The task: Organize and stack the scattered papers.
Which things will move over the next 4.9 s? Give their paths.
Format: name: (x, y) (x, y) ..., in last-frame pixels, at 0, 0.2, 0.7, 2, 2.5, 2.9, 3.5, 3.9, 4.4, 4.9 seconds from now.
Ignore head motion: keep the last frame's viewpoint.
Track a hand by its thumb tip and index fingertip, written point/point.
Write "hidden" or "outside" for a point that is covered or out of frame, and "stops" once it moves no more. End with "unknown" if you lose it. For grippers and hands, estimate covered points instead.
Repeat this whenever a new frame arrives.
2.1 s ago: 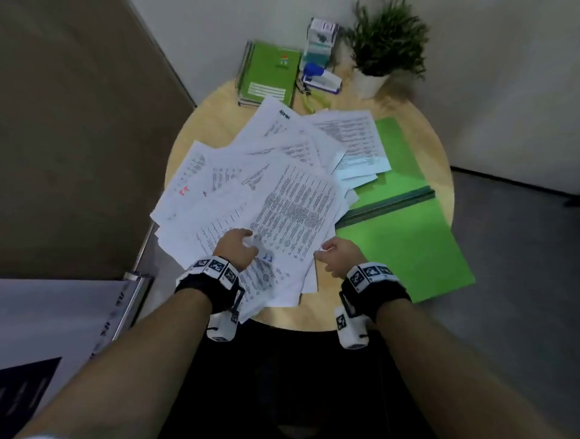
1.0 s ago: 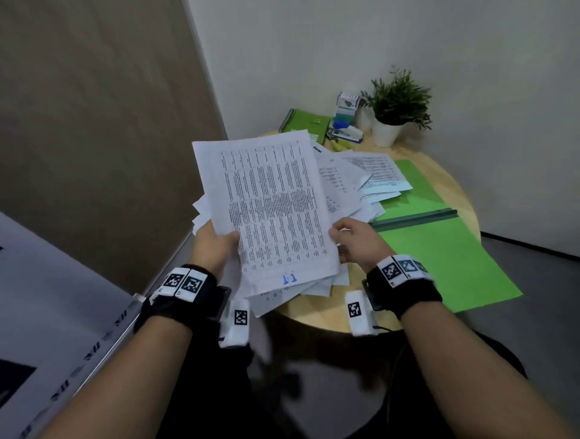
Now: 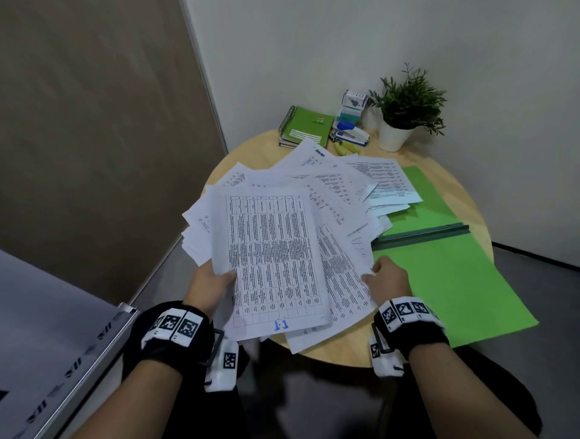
printed sheets with blue IT mark: (270, 259) (274, 261) (282, 257) (265, 244) (216, 242) (221, 243) (262, 226) (241, 242) (246, 243) (265, 219)
printed table sheet: (343, 276) (346, 278) (356, 246) hidden hidden hidden hidden hidden hidden hidden
printed table sheet: (333, 204) (333, 204) (333, 204) (333, 204) (333, 204) (303, 216) (330, 213) hidden hidden hidden
printed sheet marked HR: hidden hidden hidden hidden hidden hidden hidden (307, 215) (318, 239) (338, 206)
left hand: (232, 274)/(236, 264) (234, 276)/(238, 269) (244, 271)/(246, 262) (221, 266)/(225, 247) (178, 256)/(177, 236) (181, 256)/(181, 235) (214, 241)/(223, 222) (201, 253)/(203, 237) (204, 249)/(208, 226) (225, 235)/(227, 216)
right hand: (365, 275)/(374, 272) (363, 289)/(374, 283) (390, 259)/(387, 259) (304, 259)/(300, 248) (299, 246)/(338, 243) (329, 241)/(345, 236) (343, 231)/(344, 228) (310, 227)/(314, 229) (344, 234)/(340, 233) (348, 237)/(351, 239)

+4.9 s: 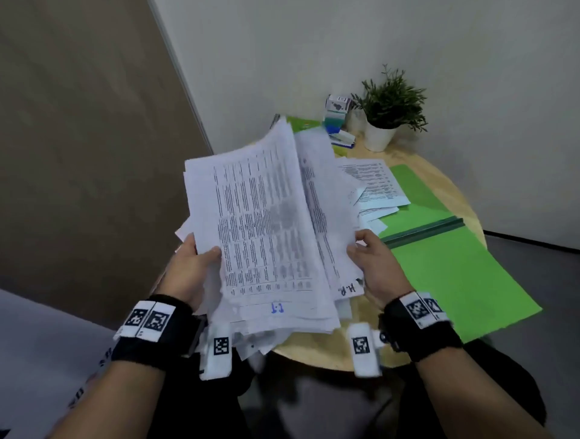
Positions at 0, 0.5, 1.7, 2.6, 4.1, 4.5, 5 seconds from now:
printed sheets with blue IT mark: (257, 231) (348, 249) (417, 271) stops
printed sheets with black IT mark: hidden hidden (293, 247) (231, 257) (237, 269) (264, 258) (213, 264)
printed table sheet: hidden hidden hidden (310, 222) (312, 244) (328, 227) hidden
left hand: (218, 251)/(219, 231) (299, 263)/(298, 238) (265, 261)/(260, 246) (201, 278)/(198, 256) (198, 278)/(199, 260) (216, 269)/(221, 250) (174, 275)/(173, 260)
right hand: (341, 243)/(344, 244) (401, 277)/(399, 268) (320, 263)/(335, 258) (292, 255)/(295, 256) (327, 261)/(336, 254) (339, 258)/(334, 252) (296, 254)/(311, 246)

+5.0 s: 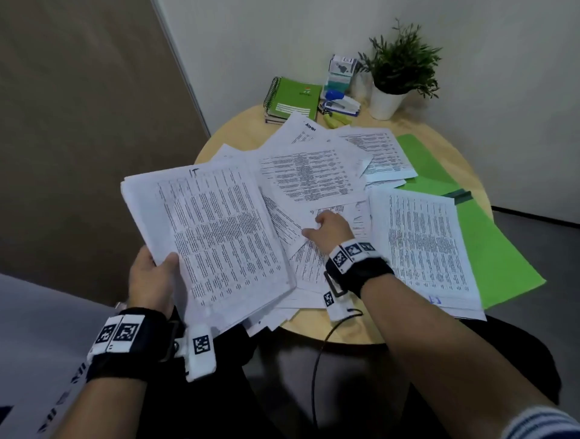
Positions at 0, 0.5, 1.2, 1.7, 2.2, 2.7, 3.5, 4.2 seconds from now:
printed sheets with black IT mark: (216, 240) (215, 238) (307, 224) (426, 237) (418, 246) stops
printed sheets with ADMIN mark: (306, 174) (306, 174) (306, 174) (306, 174) (306, 174) (299, 178) (292, 200) (256, 215)
printed table sheet: hidden hidden hidden (301, 241) (301, 241) (301, 241) (324, 235) (344, 230)
left hand: (174, 252)/(172, 237) (171, 256)/(170, 240) (254, 232)/(256, 214) (369, 249)/(361, 220) (352, 231)/(351, 213) (250, 206)/(254, 191) (249, 212)/(254, 206) (222, 230)/(225, 221)
right hand: (302, 228)/(317, 221) (303, 225)/(309, 211) (384, 245)/(369, 250) (478, 269)/(474, 256) (429, 237)/(437, 233) (336, 197)/(364, 187) (353, 155)/(352, 149) (372, 229)/(369, 226)

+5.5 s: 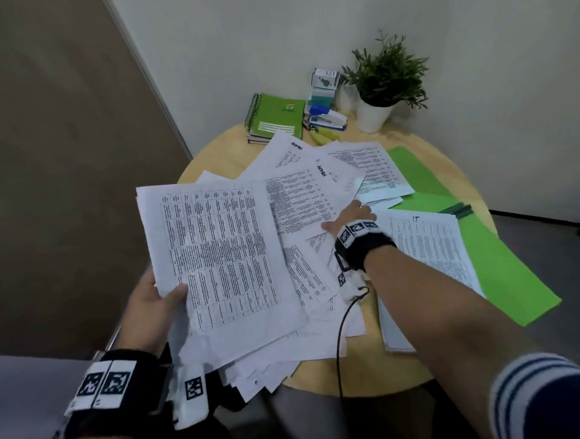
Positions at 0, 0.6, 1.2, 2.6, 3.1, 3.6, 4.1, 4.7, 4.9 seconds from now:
printed sheets with ADMIN mark: (222, 267) (229, 247) (220, 270) (374, 277) (433, 271) (427, 269) stops
hole-punched printed sheets: hidden hidden hidden (253, 279) (253, 279) (253, 279) (253, 279) (269, 238) (258, 228)
single sheet marked ADMIN: (301, 195) (328, 208) hidden hidden hidden hidden hidden hidden hidden
left hand: (185, 287)/(185, 262) (180, 265)/(189, 249) (177, 287)/(182, 265) (317, 279)/(303, 254) (381, 286)/(370, 251) (364, 275)/(355, 250) (208, 238)/(208, 221) (218, 232)/(197, 214) (222, 243)/(220, 225)
right hand: (322, 223)/(356, 208) (358, 177)/(362, 169) (294, 209)/(299, 217) (443, 279)/(422, 281) (492, 292)/(479, 277) (434, 279)/(436, 272) (295, 271)/(311, 249) (326, 245)/(332, 229) (315, 243)/(313, 238)

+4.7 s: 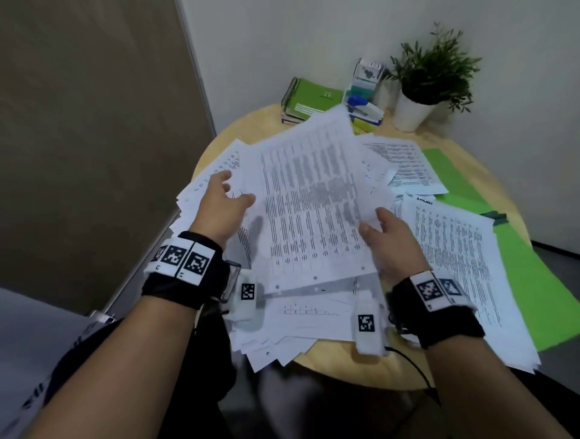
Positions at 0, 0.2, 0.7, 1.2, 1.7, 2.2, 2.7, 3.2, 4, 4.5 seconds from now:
hole-punched printed sheets: (308, 199) (301, 183) (259, 187) (276, 190) (253, 189) (255, 190) (258, 188) (258, 188) (257, 188) (295, 176)
printed table sheet: (348, 200) (348, 200) (348, 200) (372, 180) hidden hidden hidden hidden hidden hidden
left hand: (251, 190)/(232, 170) (255, 200)/(255, 183) (208, 193)/(213, 173) (233, 192)/(237, 176) (207, 182)/(213, 171) (206, 183)/(212, 173) (207, 182)/(212, 168) (204, 191)/(213, 177) (203, 186)/(210, 172) (239, 192)/(246, 176)
right hand: (362, 220)/(368, 208) (354, 214)/(349, 211) (323, 246)/(364, 243) (386, 218)/(388, 217) (344, 226)/(368, 227) (324, 254)/(337, 235) (387, 215)/(379, 213) (333, 210)/(327, 213) (350, 217)/(351, 219) (360, 206)/(363, 198)

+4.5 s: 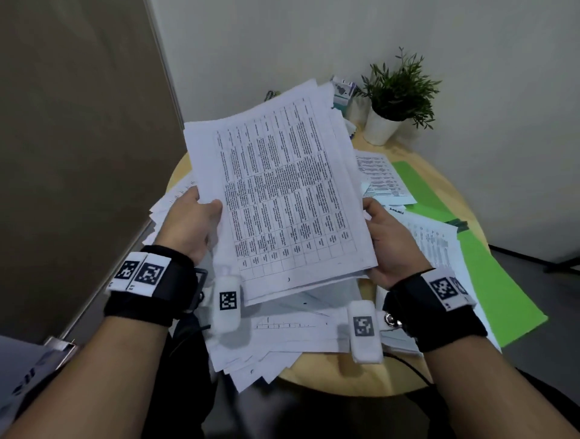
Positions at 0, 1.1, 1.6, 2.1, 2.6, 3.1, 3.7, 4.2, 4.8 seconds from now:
hole-punched printed sheets: (279, 190) (453, 278) (433, 259) stops
printed sheets with red IT mark: hidden (319, 231) (319, 231) (319, 236) (298, 205) (255, 207) (259, 212) (271, 202) (231, 214)
left hand: (220, 205)/(227, 189) (411, 262)/(388, 235) (285, 206)/(291, 194) (260, 210)/(264, 200) (251, 200)/(241, 186) (212, 208)/(217, 188) (212, 207)/(221, 193) (222, 204)/(225, 188) (192, 204)/(189, 185)
right hand: (342, 219)/(344, 211) (466, 278)/(487, 272) (371, 248)/(376, 245) (348, 253)/(361, 248) (346, 224)/(352, 220) (320, 259)/(352, 247) (358, 257)/(360, 257) (346, 218)/(349, 211) (302, 258)/(331, 242)

